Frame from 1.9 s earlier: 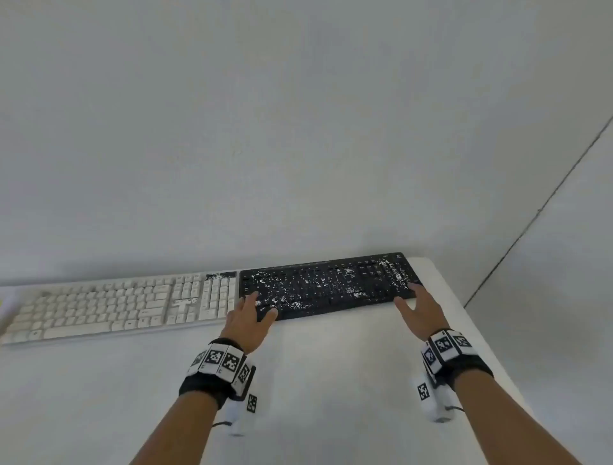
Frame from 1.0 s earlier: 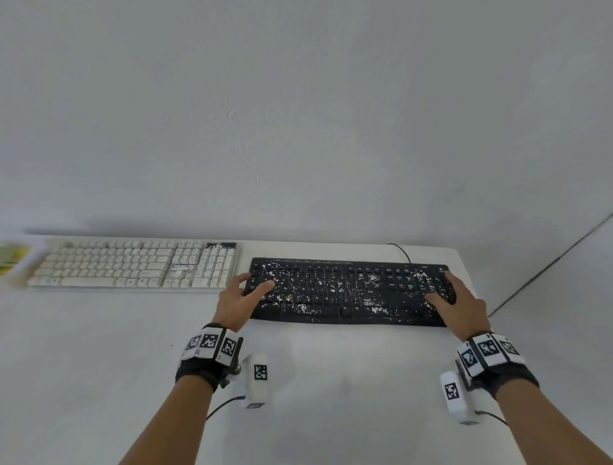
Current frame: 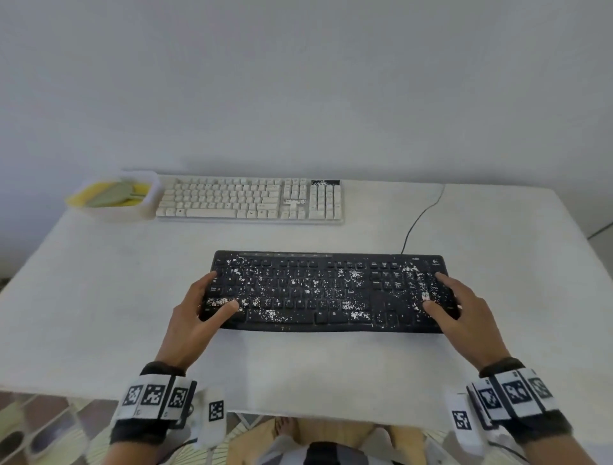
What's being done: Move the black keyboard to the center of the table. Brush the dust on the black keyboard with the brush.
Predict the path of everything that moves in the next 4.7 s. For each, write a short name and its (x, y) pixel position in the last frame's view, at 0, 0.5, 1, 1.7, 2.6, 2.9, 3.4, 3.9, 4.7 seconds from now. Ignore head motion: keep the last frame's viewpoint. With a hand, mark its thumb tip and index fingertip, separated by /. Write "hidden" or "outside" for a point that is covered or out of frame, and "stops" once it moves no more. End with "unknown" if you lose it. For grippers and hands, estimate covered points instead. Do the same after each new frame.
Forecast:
black keyboard: (328, 291) (322, 303) (316, 300) stops
clear plastic tray with yellow cloth: (117, 197) (117, 197) (117, 197) hidden hidden (145, 291) stops
left hand: (238, 304)/(223, 271) (241, 313)/(219, 285) unknown
right hand: (425, 303)/(435, 275) (423, 325)/(431, 293) unknown

